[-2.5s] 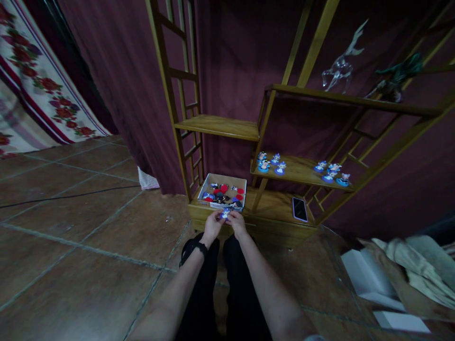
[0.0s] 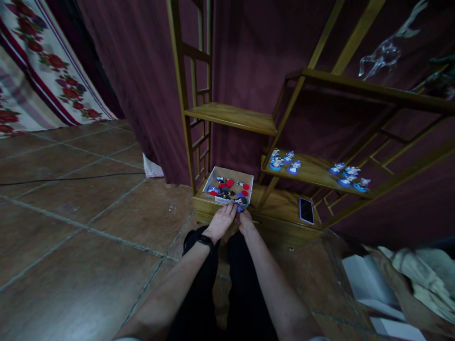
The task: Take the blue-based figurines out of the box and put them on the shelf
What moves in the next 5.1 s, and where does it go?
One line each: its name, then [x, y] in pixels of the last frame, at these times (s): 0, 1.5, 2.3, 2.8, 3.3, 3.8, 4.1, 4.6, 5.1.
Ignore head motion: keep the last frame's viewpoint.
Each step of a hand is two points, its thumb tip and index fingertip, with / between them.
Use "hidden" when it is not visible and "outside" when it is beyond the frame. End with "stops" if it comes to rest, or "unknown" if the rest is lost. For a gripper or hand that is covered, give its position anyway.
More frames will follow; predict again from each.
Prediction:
left hand: [230, 215]/[239, 206] [232, 213]/[228, 209] [231, 213]/[227, 208] [232, 213]/[227, 209] [232, 213]/[226, 209] [232, 213]/[227, 208] [232, 214]/[228, 209] stops

